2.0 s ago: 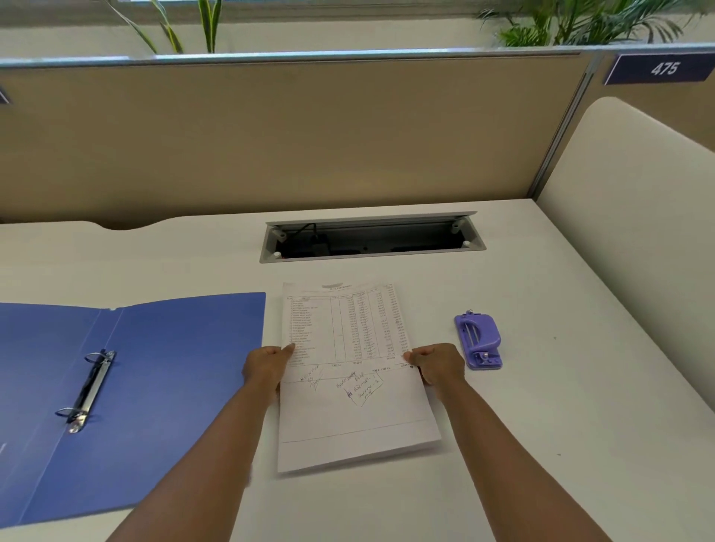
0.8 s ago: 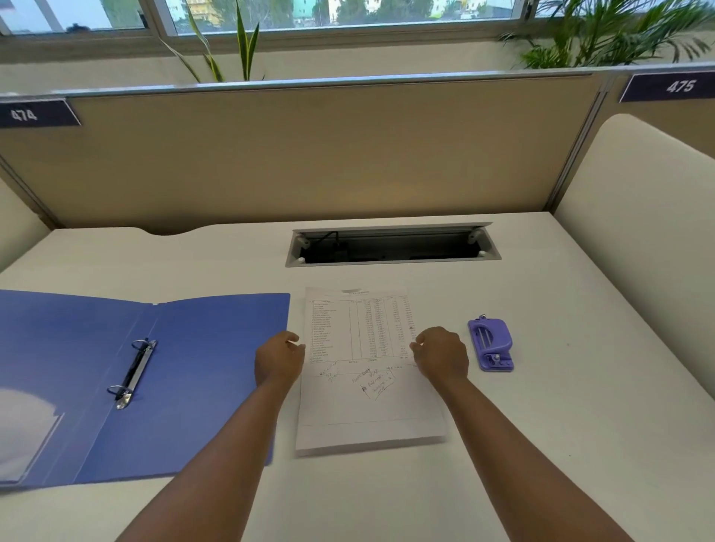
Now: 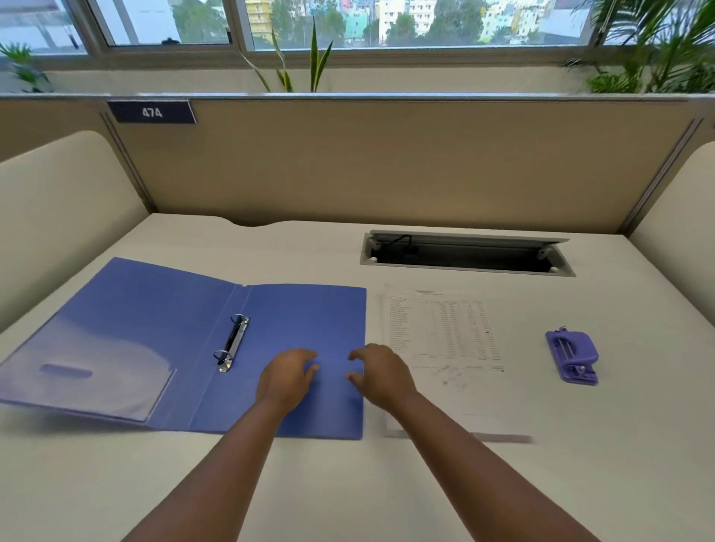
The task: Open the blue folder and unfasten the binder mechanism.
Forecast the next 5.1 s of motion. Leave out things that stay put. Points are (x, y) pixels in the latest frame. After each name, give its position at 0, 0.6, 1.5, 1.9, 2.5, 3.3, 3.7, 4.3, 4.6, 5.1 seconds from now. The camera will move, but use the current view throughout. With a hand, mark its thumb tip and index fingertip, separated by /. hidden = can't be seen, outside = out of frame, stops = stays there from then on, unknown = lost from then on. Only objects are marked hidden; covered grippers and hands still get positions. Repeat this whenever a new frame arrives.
left hand: (314, 362)/(312, 349) (302, 397)/(308, 364) (224, 339)/(228, 334) (231, 346)/(232, 357) (240, 347)/(230, 360) (239, 349)/(235, 355) (241, 354)/(229, 358) (235, 358)/(220, 357) (233, 358)/(222, 357) (222, 331)/(221, 343)
right hand: (348, 370)/(350, 351) (308, 410)/(321, 360) (277, 356)/(287, 343) (237, 352)/(242, 348) (243, 358)/(239, 360) (244, 353)/(236, 358) (247, 356)/(237, 359) (245, 353)/(245, 361) (244, 353)/(246, 358) (303, 330)/(300, 330)

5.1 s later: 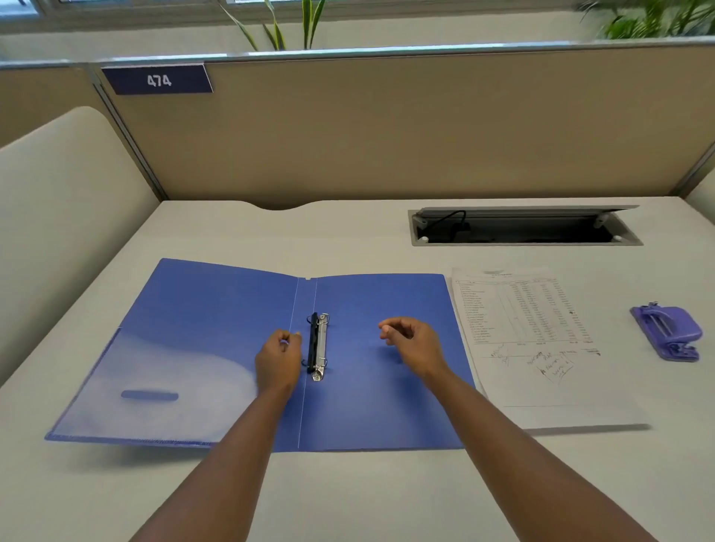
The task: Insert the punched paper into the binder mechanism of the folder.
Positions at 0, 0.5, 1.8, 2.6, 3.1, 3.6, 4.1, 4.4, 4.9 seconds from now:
stack of punched printed papers: (535, 344) (535, 344) (535, 350) (537, 346) (525, 286) (465, 286) (458, 286) (458, 298) (457, 288)
left hand: (294, 334)/(298, 349) (418, 340)/(425, 332) (474, 371)/(483, 353) (475, 368)/(484, 354) (468, 285)/(462, 283) (419, 294)/(422, 285) (423, 280)/(404, 275) (428, 283)/(415, 274) (415, 274)/(413, 269)
right hand: (387, 327)/(380, 327) (512, 326)/(521, 320) (571, 362)/(608, 372) (593, 336)/(599, 344) (597, 300)/(583, 301) (503, 313)/(500, 302) (506, 302)/(500, 292) (497, 300)/(504, 285) (507, 284)/(505, 281)

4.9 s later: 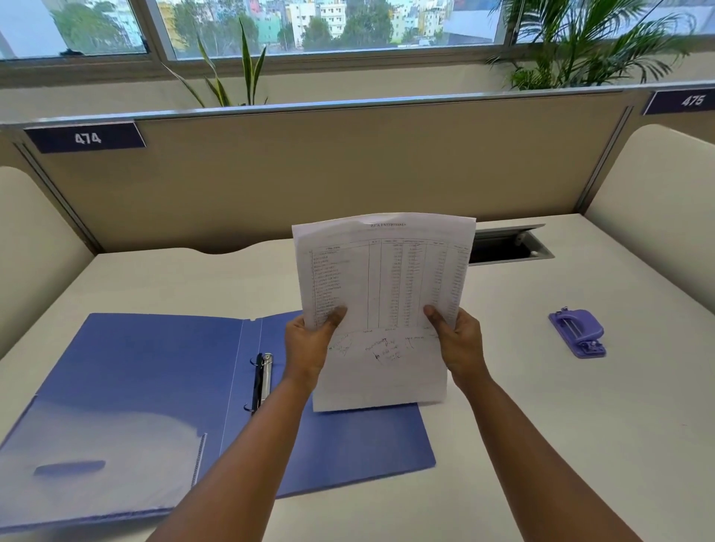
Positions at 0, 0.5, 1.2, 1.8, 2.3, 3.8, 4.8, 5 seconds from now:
stack of punched printed papers: (382, 315) (382, 315) (358, 313) (334, 326) (307, 329) (353, 314) (330, 311) (299, 323)
left hand: (343, 306)/(340, 301) (342, 320)/(339, 311) (314, 309)/(310, 302) (289, 318)/(285, 313) (263, 325)/(258, 318) (311, 330)/(306, 321) (288, 319)/(288, 317) (260, 330)/(257, 329)
right hand: (428, 306)/(426, 304) (422, 313)/(432, 300) (424, 321)/(418, 308) (406, 329)/(396, 329) (378, 339)/(373, 333) (404, 337)/(403, 327) (391, 323)/(388, 314) (366, 324)/(362, 327)

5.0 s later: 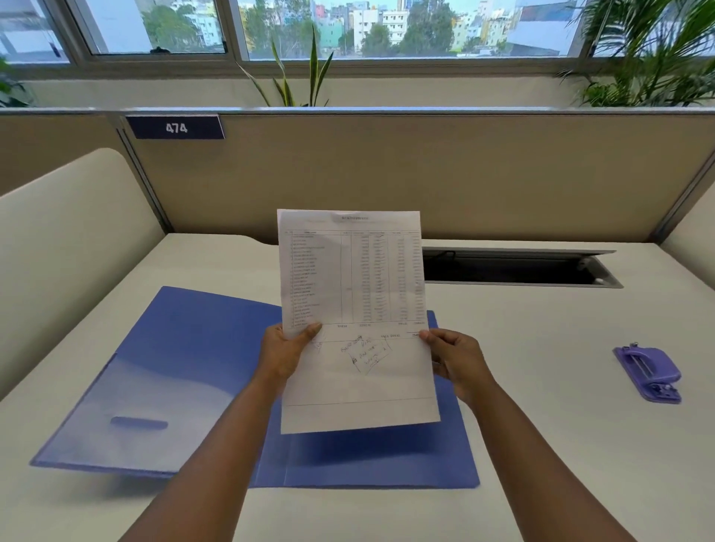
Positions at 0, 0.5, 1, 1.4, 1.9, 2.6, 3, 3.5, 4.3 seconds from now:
stack of punched printed papers: (355, 321) (271, 363) (255, 382) (258, 384) (250, 385) (252, 366) (272, 257) (353, 319) (382, 386)
left hand: (318, 323)/(316, 321) (237, 368)/(235, 364) (224, 382)/(215, 380) (227, 384)/(218, 378) (220, 376)/(207, 372) (219, 357)/(211, 350) (242, 262)/(246, 259) (361, 316)/(339, 314) (324, 361)/(304, 375)
right hand: (420, 331)/(416, 333) (333, 369)/(333, 371) (315, 382)/(318, 385) (316, 388)/(320, 390) (308, 384)/(310, 383) (311, 371)/(326, 383) (263, 233)/(281, 255) (375, 296)/(372, 287) (416, 371)/(425, 370)

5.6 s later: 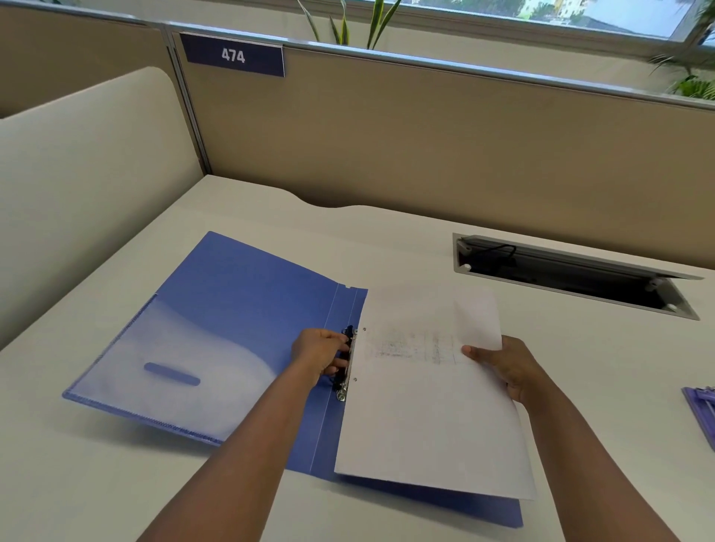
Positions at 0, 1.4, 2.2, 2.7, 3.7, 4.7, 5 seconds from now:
left hand: (342, 340)/(347, 340) (360, 332)/(352, 339) (343, 348)/(340, 350) (339, 365)/(339, 374) (356, 381)/(353, 387) (359, 382)/(358, 392) (364, 385)/(358, 389)

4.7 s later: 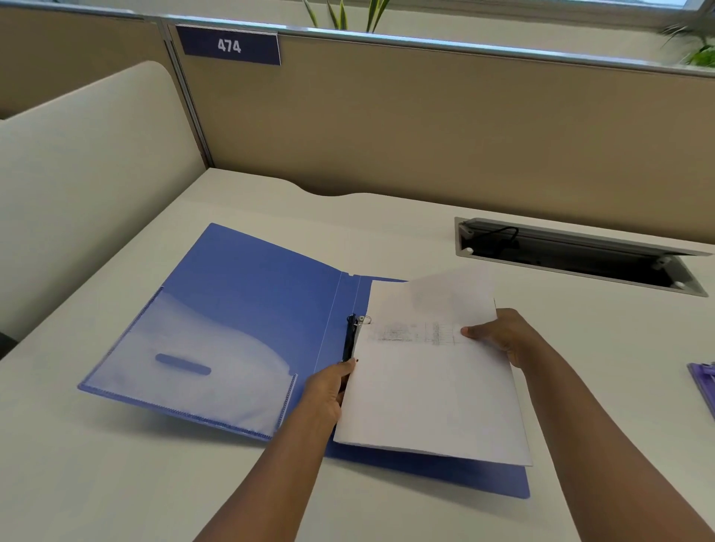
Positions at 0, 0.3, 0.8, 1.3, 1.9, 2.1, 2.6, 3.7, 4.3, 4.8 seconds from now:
stack of punched printed papers: (432, 361) (437, 362) (441, 361) (448, 361) (447, 362) (446, 363) (444, 360) (440, 378) (437, 380) (444, 378)
left hand: (362, 363)/(360, 372) (366, 366)/(361, 370) (371, 365)/(371, 373) (373, 363)/(375, 371) (372, 372)/(373, 372) (374, 372)/(373, 375) (373, 369)/(372, 375) (380, 375)/(376, 373) (374, 376)/(376, 374) (384, 383)/(382, 386)
right hand: (457, 335)/(469, 327) (460, 335)/(474, 328) (465, 337)/(477, 329) (468, 333)/(484, 324) (473, 334)/(480, 326) (474, 336)/(479, 328) (469, 333)/(476, 318) (371, 352)/(356, 352) (369, 360)/(367, 352) (377, 364)/(369, 359)

